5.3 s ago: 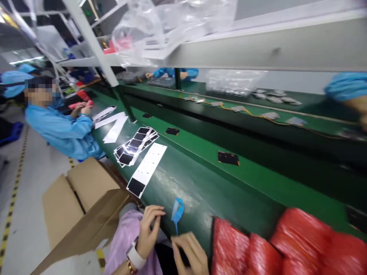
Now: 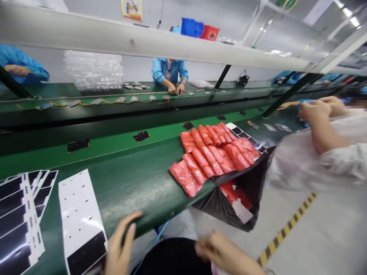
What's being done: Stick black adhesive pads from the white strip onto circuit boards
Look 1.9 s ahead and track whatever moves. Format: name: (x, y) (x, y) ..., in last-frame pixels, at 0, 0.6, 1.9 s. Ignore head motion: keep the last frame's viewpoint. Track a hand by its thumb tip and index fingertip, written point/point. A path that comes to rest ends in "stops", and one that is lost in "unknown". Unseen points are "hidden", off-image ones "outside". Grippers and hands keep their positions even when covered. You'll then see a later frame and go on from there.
red bubble-wrap packet: (184, 178) (184, 181) (151, 214)
left hand: (135, 224)/(140, 213) (181, 187)/(181, 186) (148, 206)/(148, 200)
right hand: (193, 223)/(190, 222) (196, 181)/(187, 174) (210, 177)/(205, 174)

